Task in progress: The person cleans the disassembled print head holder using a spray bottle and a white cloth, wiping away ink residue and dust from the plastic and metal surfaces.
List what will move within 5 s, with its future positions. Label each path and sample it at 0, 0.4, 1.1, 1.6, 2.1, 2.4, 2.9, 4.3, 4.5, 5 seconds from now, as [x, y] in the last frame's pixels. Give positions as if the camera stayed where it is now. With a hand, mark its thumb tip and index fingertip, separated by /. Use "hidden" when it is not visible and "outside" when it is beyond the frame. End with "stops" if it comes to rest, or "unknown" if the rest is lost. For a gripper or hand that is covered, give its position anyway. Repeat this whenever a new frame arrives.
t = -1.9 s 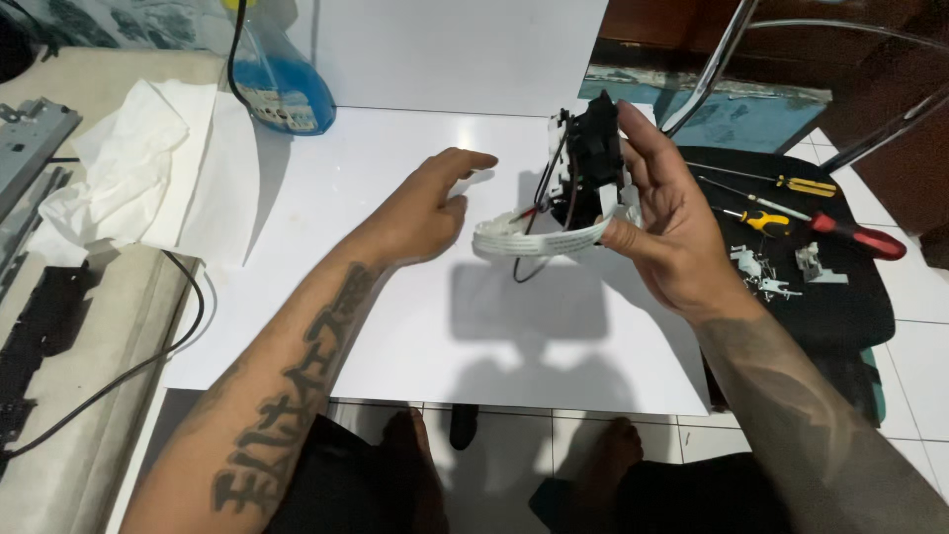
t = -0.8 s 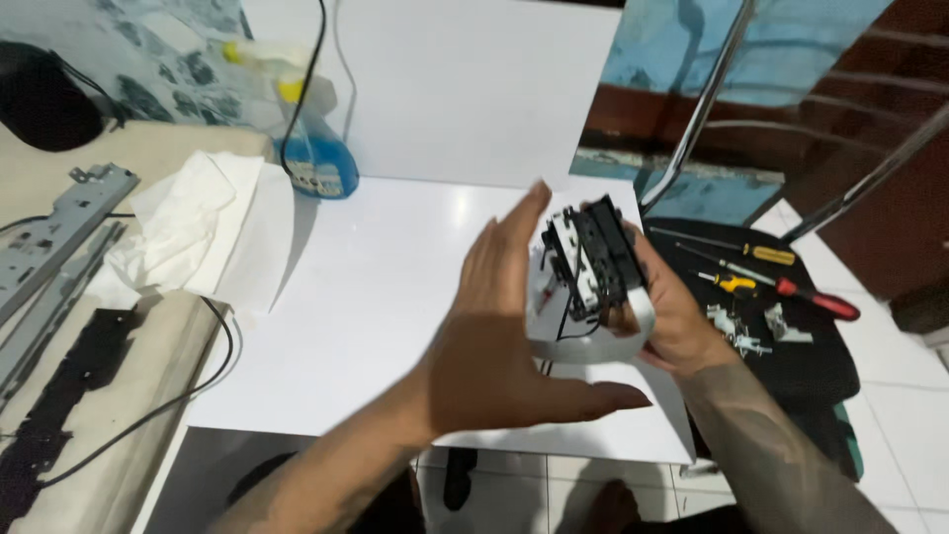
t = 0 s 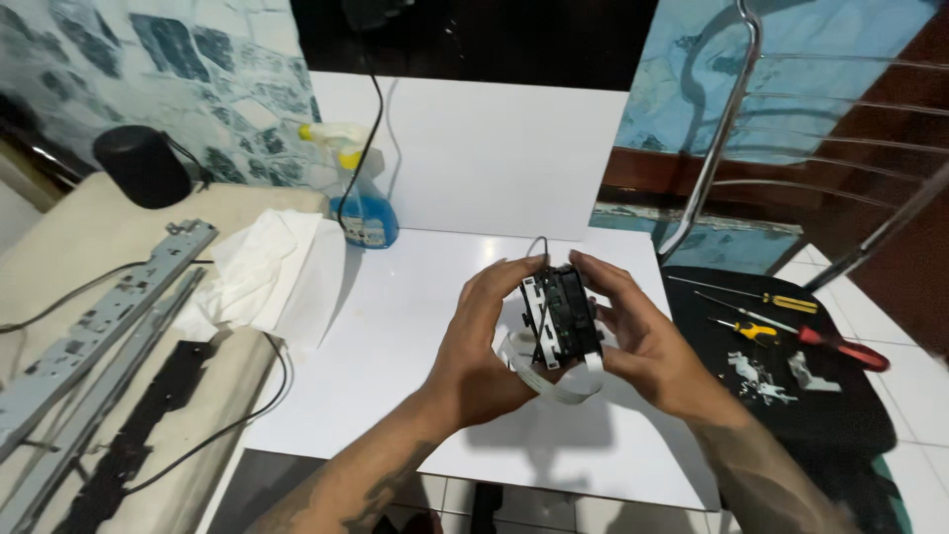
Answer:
black print head holder with ribbon cable: [559, 316] [519, 293] [518, 291] [524, 300] [525, 301] [531, 305] [529, 302] [521, 296] stops
left hand: [568, 358]/[539, 264] [540, 332]/[482, 242] [557, 338]/[474, 254] [535, 317]/[485, 264] [529, 323]/[485, 266] [531, 329]/[495, 272] [539, 330]/[490, 265] [536, 325]/[484, 258] stops
right hand: [589, 350]/[577, 261] [599, 334]/[589, 291] [594, 336]/[579, 304] [594, 337]/[578, 308] [593, 341]/[575, 309] [580, 345]/[573, 320] [580, 352]/[573, 322] [579, 347]/[572, 358] [579, 346]/[573, 357] [590, 337]/[582, 361]

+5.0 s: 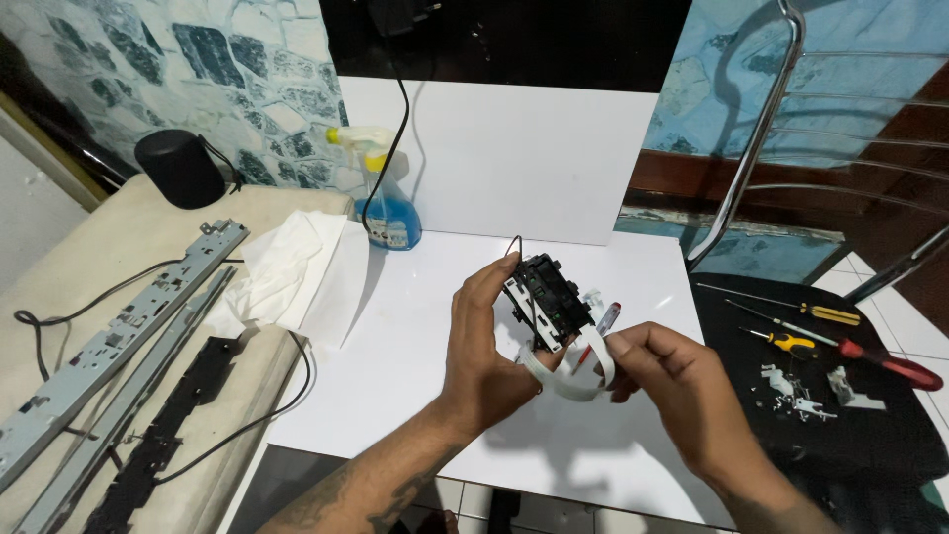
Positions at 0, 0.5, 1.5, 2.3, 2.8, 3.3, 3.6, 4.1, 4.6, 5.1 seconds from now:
black print head holder with ribbon cable: [547, 301] [545, 302] [512, 273] [494, 270] [489, 278] [530, 307] [528, 305] [536, 308] [534, 299] [530, 294]
short yellow and black screwdriver: [786, 343] [786, 343] [786, 343] [786, 343] [786, 343] [774, 333] [782, 326] [800, 279] [627, 341] [592, 344]
left hand: [565, 334]/[510, 262] [565, 337]/[511, 261] [547, 319]/[492, 254] [531, 316]/[468, 249] [521, 323]/[464, 253] [543, 340]/[509, 263] [537, 341]/[507, 263] [551, 353]/[514, 265] [547, 336]/[512, 262] [552, 333]/[505, 256]
right hand: [616, 344]/[607, 368] [623, 338]/[610, 363] [620, 338]/[624, 326] [630, 320]/[628, 298] [854, 325]/[870, 313] [776, 339]/[783, 328] [786, 332]/[792, 318] [843, 272]/[845, 258] [631, 364]/[638, 329] [587, 357]/[591, 326]

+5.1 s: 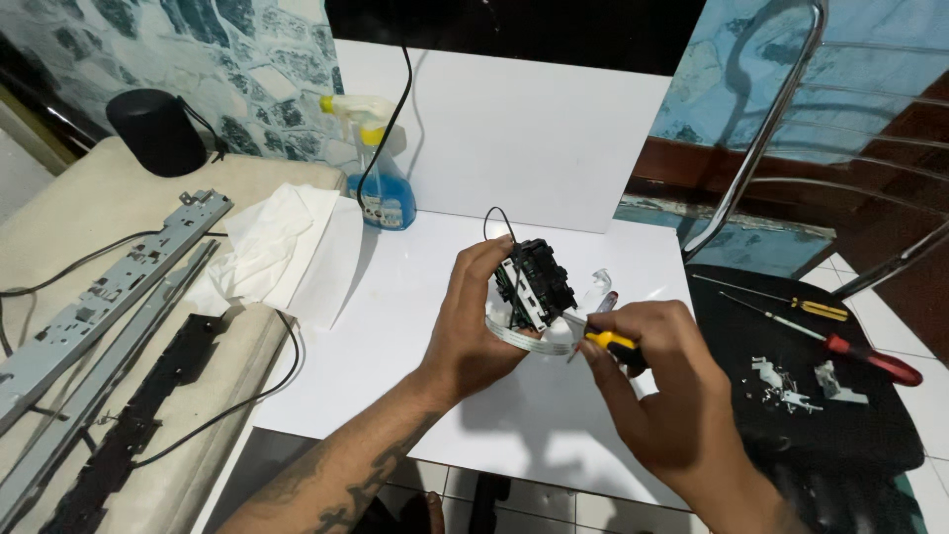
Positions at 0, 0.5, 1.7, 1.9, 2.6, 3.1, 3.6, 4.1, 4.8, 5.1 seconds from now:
black print head holder with ribbon cable: [534, 283] [530, 288] [533, 288] [533, 287] [506, 265] [513, 271] [534, 286] [531, 289] [546, 303] [543, 307]
short yellow and black screwdriver: [608, 340] [603, 347] [777, 337] stops
long yellow-handled screwdriver: [789, 301] [789, 301] [789, 301] [794, 296] [851, 231] [884, 182] hidden hidden [614, 247] [610, 244]
left hand: [554, 324]/[510, 243] [542, 314]/[504, 248] [548, 322]/[517, 243] [547, 321]/[517, 244] [524, 304]/[487, 231] [531, 316]/[495, 236] [545, 315]/[517, 244] [541, 313]/[507, 245] [567, 336]/[471, 243] [568, 344]/[452, 233]
right hand: [593, 350]/[600, 319] [591, 360]/[595, 330] [779, 309]/[781, 304] [810, 310]/[799, 292] [879, 243]/[891, 233] outside/[937, 178] [750, 282]/[791, 255] [694, 300]/[735, 276] [593, 248]/[596, 264] [581, 249]/[592, 282]

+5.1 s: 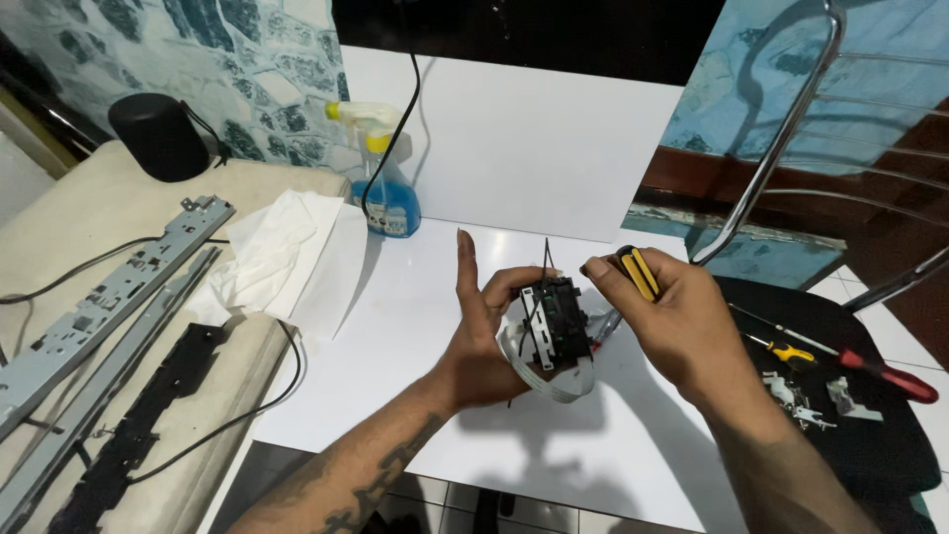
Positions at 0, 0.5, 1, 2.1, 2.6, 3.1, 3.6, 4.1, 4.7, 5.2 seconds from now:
black print head holder with ribbon cable: [552, 322] [554, 319] [561, 331] [595, 314] [605, 307] [604, 307] [606, 308] [583, 308] [559, 323] [551, 339]
long yellow-handled screwdriver: [635, 271] [640, 297] [629, 328] [666, 316] [678, 310] [682, 312] [686, 313] [659, 313] [633, 325] [621, 337]
left hand: [576, 359]/[458, 245] [567, 358]/[469, 238] [575, 380]/[480, 252] [498, 350]/[503, 252] [273, 250]/[209, 232] [219, 271]/[211, 294] [227, 222]/[184, 195] [563, 399]/[515, 237] [548, 389]/[525, 251] [555, 417]/[536, 266]
right hand: [591, 262]/[601, 296] [611, 340]/[581, 268] [588, 379]/[574, 269] [607, 361]/[615, 275] [622, 358]/[626, 267] [616, 358]/[625, 267] [621, 360]/[631, 263] [593, 362]/[606, 267] [572, 377]/[579, 278] [568, 389]/[564, 294]

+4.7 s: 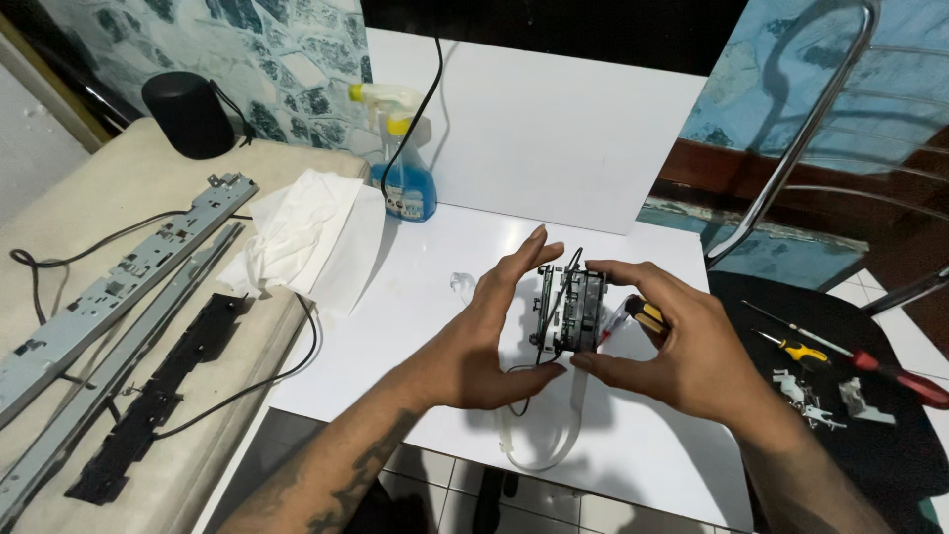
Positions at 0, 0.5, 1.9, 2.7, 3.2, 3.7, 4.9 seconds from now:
black print head holder with ribbon cable: [569, 309] [561, 323] [555, 341] [563, 332] [564, 334] [536, 315] [523, 292]
long yellow-handled screwdriver: [644, 313] [631, 324] [624, 343] [642, 331] [651, 331] [683, 284] [690, 324]
left hand: [556, 371]/[539, 234] [561, 399]/[549, 248] [566, 354]/[565, 291] [571, 424]/[568, 276] [562, 391]/[558, 266] [539, 358]/[541, 263] [515, 335]/[517, 254]
right hand: [580, 361]/[591, 265] [575, 373]/[576, 279] [571, 401]/[566, 305] [578, 391]/[581, 290] [581, 394]/[581, 292] [655, 313]/[639, 265] [720, 333]/[782, 291]

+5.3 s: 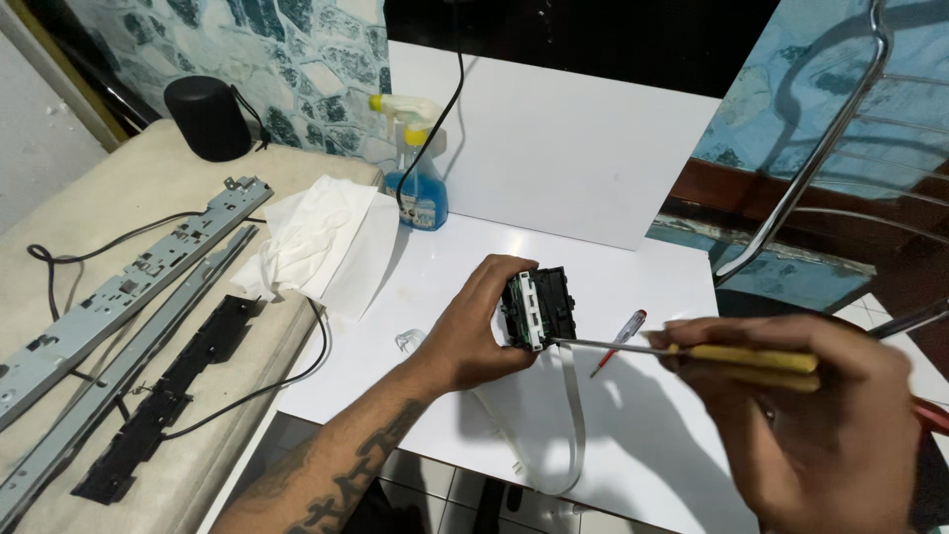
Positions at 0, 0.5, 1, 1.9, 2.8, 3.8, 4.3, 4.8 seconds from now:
long yellow-handled screwdriver: [685, 353] [665, 365] [699, 337] [705, 331] [703, 337] [700, 341] [675, 361] [702, 343]
right hand: [684, 367]/[718, 338] [660, 396]/[696, 336] [699, 324]/[758, 315] [714, 316]/[775, 309] [711, 322]/[771, 318] [710, 326]/[769, 321] [676, 385]/[728, 345] [710, 336]/[764, 325]

